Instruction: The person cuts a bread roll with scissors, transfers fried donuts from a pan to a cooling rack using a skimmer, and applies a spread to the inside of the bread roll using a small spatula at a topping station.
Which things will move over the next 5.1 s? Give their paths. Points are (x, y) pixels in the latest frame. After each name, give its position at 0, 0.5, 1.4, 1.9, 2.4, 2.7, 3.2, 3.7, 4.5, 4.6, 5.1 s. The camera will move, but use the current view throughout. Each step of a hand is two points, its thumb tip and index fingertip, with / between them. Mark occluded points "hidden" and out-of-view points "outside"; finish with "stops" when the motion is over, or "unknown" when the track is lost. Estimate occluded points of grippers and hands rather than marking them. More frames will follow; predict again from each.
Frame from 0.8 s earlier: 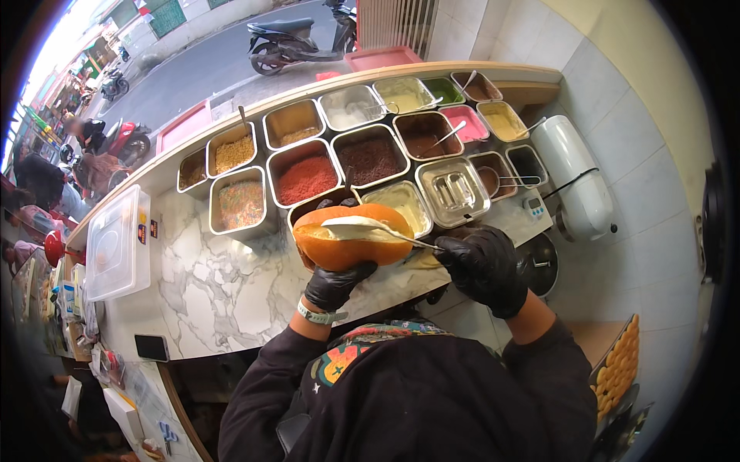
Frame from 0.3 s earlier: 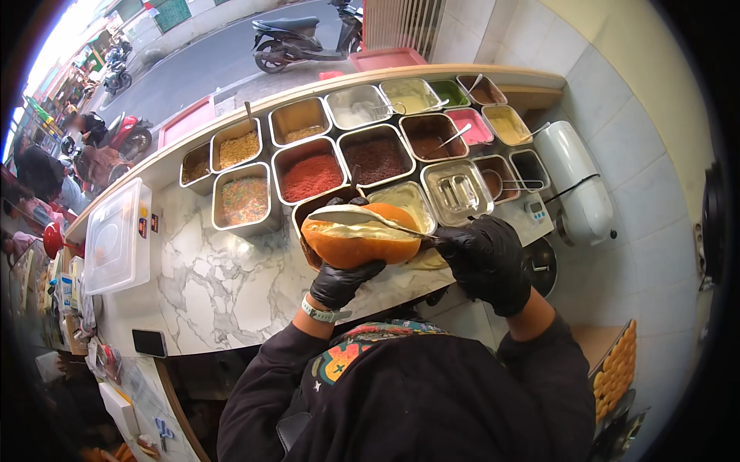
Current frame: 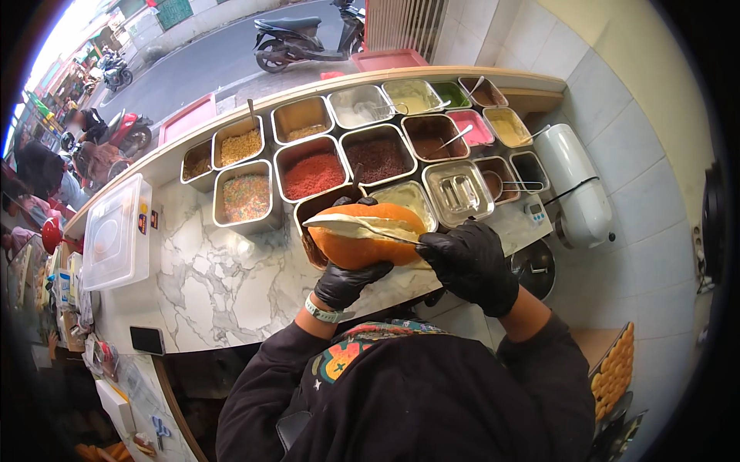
split golden bread roll: (365, 236) (353, 231) (362, 231) (352, 228) (351, 226) (342, 229) (351, 230) (359, 234) (342, 241) (345, 240) (359, 247)
large metal spoon: (364, 228) (386, 225) (360, 228) (376, 221) (390, 219) (401, 225) (404, 222) (365, 229) (438, 227) (442, 228) (451, 206)
left hand: (387, 267)/(370, 223) (373, 263)/(357, 223) (384, 261)/(371, 225) (374, 258)/(357, 218) (368, 259)/(353, 221) (361, 258)/(340, 217) (375, 265)/(357, 218) (383, 267)/(365, 219) (379, 268)/(360, 231) (381, 268)/(361, 232) (379, 255)/(368, 230)
right hand: (431, 252)/(428, 240) (454, 260)/(450, 246) (421, 257)/(422, 235) (441, 253)/(440, 235) (458, 262)/(455, 239) (465, 260)/(465, 245) (466, 257)/(470, 242) (432, 256)/(436, 242) (502, 220)/(505, 216) (502, 218)/(505, 214) (491, 184)/(501, 184)

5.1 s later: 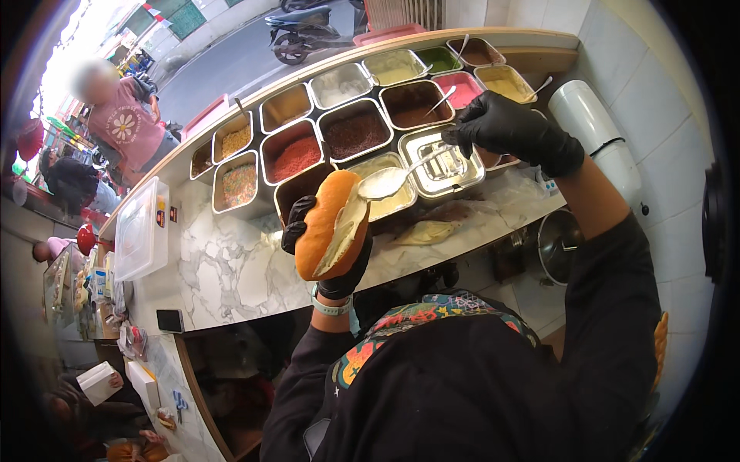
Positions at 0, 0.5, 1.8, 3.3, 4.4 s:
split golden bread roll: (332, 225) (330, 234) (348, 219) (336, 223) (343, 227)
large metal spoon: (404, 173) (397, 181) (402, 184) (432, 172) (414, 202)
left hand: (353, 232)/(341, 208) (368, 236)/(328, 213) (363, 245)/(347, 207) (372, 231)/(341, 201) (366, 246)/(330, 216)
right hand: (447, 142)/(466, 141) (434, 141)/(452, 148) (459, 184)/(472, 175) (472, 143)/(489, 148) (472, 209)/(488, 195)

